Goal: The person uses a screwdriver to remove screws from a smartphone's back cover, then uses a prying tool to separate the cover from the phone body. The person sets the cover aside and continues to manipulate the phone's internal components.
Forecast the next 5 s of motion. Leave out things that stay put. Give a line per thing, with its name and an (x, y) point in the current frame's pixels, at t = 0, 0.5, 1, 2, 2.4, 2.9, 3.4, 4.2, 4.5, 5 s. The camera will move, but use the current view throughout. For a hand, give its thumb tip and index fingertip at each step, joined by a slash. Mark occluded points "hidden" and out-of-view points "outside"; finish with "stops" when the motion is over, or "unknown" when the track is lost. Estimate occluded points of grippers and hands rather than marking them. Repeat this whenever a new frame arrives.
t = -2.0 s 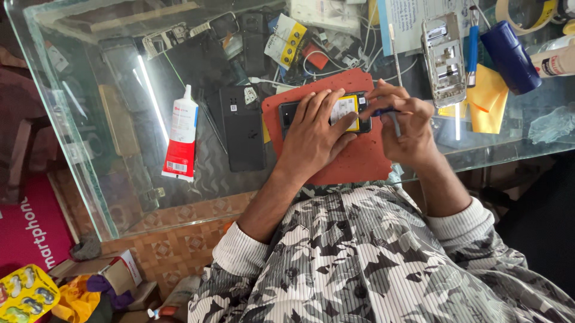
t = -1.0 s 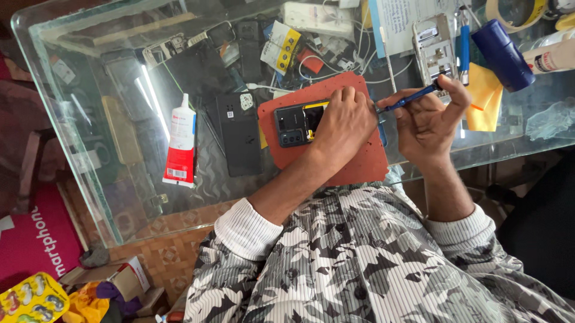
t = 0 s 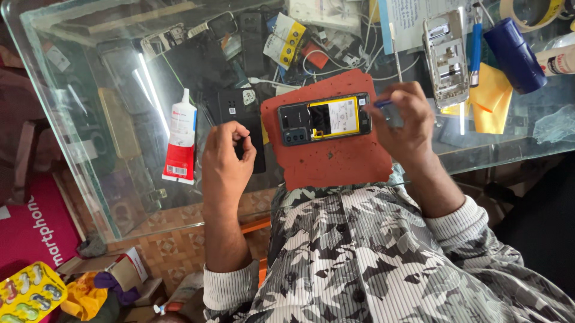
opened smartphone with yellow-edged battery: (325, 119) (325, 119) (323, 121) (327, 120) (327, 120) (343, 122) stops
slim blue precision screwdriver: (382, 104) (380, 106) (381, 100) (373, 140) (387, 140) (427, 110) (398, 107) (394, 104) (401, 105) (393, 115)
left hand: (246, 138)/(240, 129) (310, 136)/(309, 124) (358, 138)/(354, 114) (356, 123)/(357, 112) (369, 104)/(365, 101) (360, 101)/(355, 99) (250, 131)/(240, 126) (245, 140)/(236, 138) (245, 142)/(236, 140) (252, 145)/(246, 139)
right hand: (368, 108)/(393, 92) (371, 103)/(391, 89) (364, 110)/(394, 86) (376, 133)/(383, 119) (381, 140)/(391, 131) (420, 109)/(437, 106) (393, 111)/(423, 102) (382, 112)/(417, 92) (387, 114)/(424, 95) (375, 115)/(406, 105)

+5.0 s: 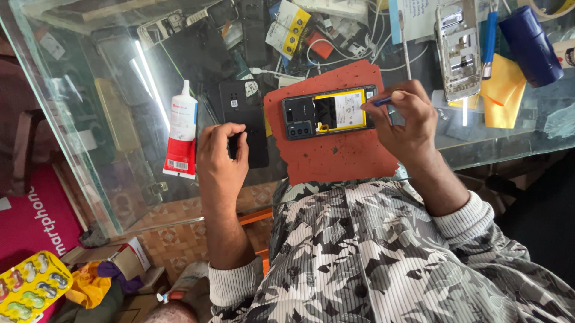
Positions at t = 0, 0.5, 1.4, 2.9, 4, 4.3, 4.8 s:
opened smartphone with yellow-edged battery: (330, 112) (330, 112) (333, 120) (335, 127) stops
slim blue precision screwdriver: (382, 102) (383, 111) (383, 112) (401, 83) (401, 95) (391, 103) (391, 97)
left hand: (242, 133)/(235, 127) (293, 134)/(285, 125) (358, 137)/(360, 119) (313, 114)/(308, 109) (246, 141)/(241, 137) (258, 136)/(250, 132) (365, 151)/(358, 118)
right hand: (366, 102)/(394, 92) (375, 113)/(396, 103) (376, 115)/(396, 105) (388, 95)/(431, 67) (387, 97)/(424, 87) (387, 106)/(408, 95) (380, 101)/(407, 84)

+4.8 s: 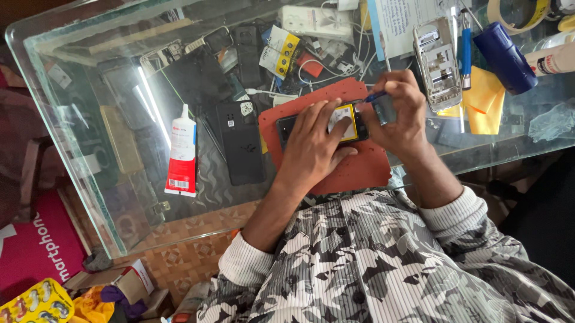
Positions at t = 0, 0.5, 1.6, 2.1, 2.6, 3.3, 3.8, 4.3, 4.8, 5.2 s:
opened smartphone with yellow-edged battery: (323, 127) (323, 138) (324, 140) (321, 140) (326, 141) stops
slim blue precision screwdriver: (375, 96) (368, 110) (378, 106) (400, 100) (396, 98) (365, 120) (378, 106) (376, 112) stops
left hand: (355, 152)/(345, 119) (357, 154)/(353, 131) (355, 138)/(353, 126) (356, 109)/(356, 103) (353, 122)/(343, 112) (243, 149)/(236, 145) (275, 149)/(271, 144) (360, 160)/(354, 130) stops
right hand: (366, 101)/(387, 81) (365, 112)/(378, 95) (366, 111)/(393, 92) (391, 108)/(423, 85) (386, 107)/(428, 79) (360, 122)/(375, 117) (365, 109)/(385, 93) (370, 115)/(390, 98) (366, 114)/(384, 95) (367, 119)/(384, 101)

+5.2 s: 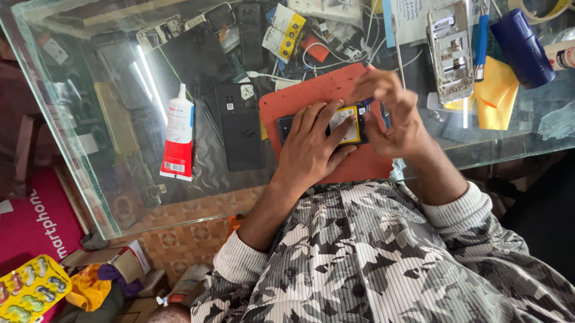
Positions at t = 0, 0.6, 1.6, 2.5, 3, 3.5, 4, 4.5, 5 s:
opened smartphone with yellow-edged battery: (324, 129) (324, 127) (322, 123) (328, 124) (331, 125) (342, 123) (326, 119) (331, 160) (330, 176)
slim blue precision screwdriver: (368, 101) (368, 103) (401, 87) (374, 93) (339, 122) (395, 86) stops
dark blue cylindrical tool with thin metal tip: (522, 49) (522, 49) (522, 49) (522, 49) (522, 49) (522, 49) (522, 49) (498, 50) (444, 133)
left hand: (354, 149)/(351, 116) (352, 147)/(350, 115) (350, 105)/(349, 102) (243, 141)/(237, 127) (300, 156)/(279, 110) (322, 155)/(295, 105) (309, 121)/(304, 110) (324, 162)/(323, 105) (335, 184)/(321, 120)
right hand: (364, 108)/(381, 89) (370, 109)/(379, 98) (394, 91)/(429, 65) (382, 100)/(413, 62) (352, 124)/(377, 95) (405, 85)/(413, 73) (389, 103)/(390, 94) (492, 68)/(523, 36) (445, 135)/(435, 109)

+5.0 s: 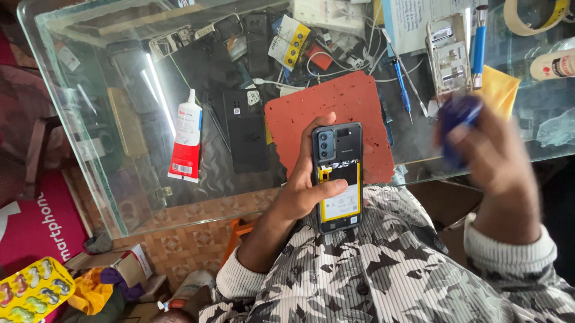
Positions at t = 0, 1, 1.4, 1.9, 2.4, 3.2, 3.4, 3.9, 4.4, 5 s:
opened smartphone with yellow-edged battery: (338, 177) (346, 175) (347, 175) (345, 168) (344, 137) (346, 139) (346, 139) (352, 143) (353, 148) (334, 176)
dark blue cylindrical tool with thin metal tip: (460, 128) (404, 184) (404, 183) (397, 187) (387, 191) (385, 194) (384, 193) (382, 189) (383, 186) (417, 175)
left hand: (344, 184)/(328, 118) (352, 161)/(346, 118) (352, 161)/(345, 121) (347, 156)/(343, 119) (337, 154)/(308, 113) (340, 156)/(313, 113) (339, 154)/(317, 113) (340, 152)/(331, 115) (344, 154)/(337, 124) (333, 153)/(343, 132)
right hand: (458, 133)/(447, 108) (396, 199)/(404, 158) (396, 198)/(402, 156) (390, 201)/(394, 159) (376, 207)/(387, 153) (375, 210)/(386, 156) (374, 209)/(385, 155) (374, 204)/(386, 150) (372, 201)/(389, 144) (413, 189)/(420, 146)

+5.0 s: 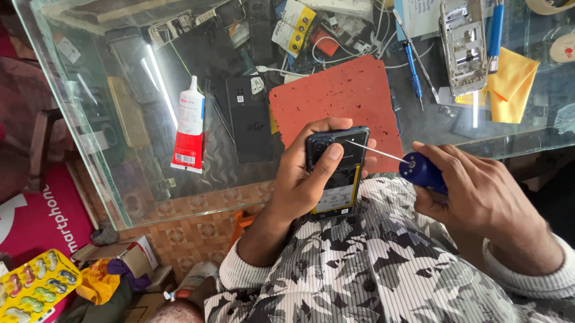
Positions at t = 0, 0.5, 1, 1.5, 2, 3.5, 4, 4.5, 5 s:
opened smartphone with yellow-edged battery: (337, 172) (346, 177) (348, 180) (352, 180) (347, 180) (331, 202) stops
dark blue cylindrical tool with thin metal tip: (426, 174) (431, 166) (439, 165) (435, 164) (466, 150) (452, 160) (460, 158) (453, 160) (457, 162)
left hand: (336, 149)/(347, 127) (353, 155)/(365, 136) (358, 156)/(369, 139) (366, 156)/(377, 140) (378, 162)/(389, 153) (379, 193)/(381, 195) (377, 192)/(381, 193) (377, 195)/(379, 196) (376, 196)/(375, 197)
right hand: (420, 186)/(428, 142) (421, 181)/(426, 134) (429, 177)/(433, 134) (426, 173)/(430, 133) (460, 159)/(452, 119) (458, 165)/(430, 137) (464, 164)/(434, 137) (458, 169)/(428, 138) (465, 172)/(434, 140)

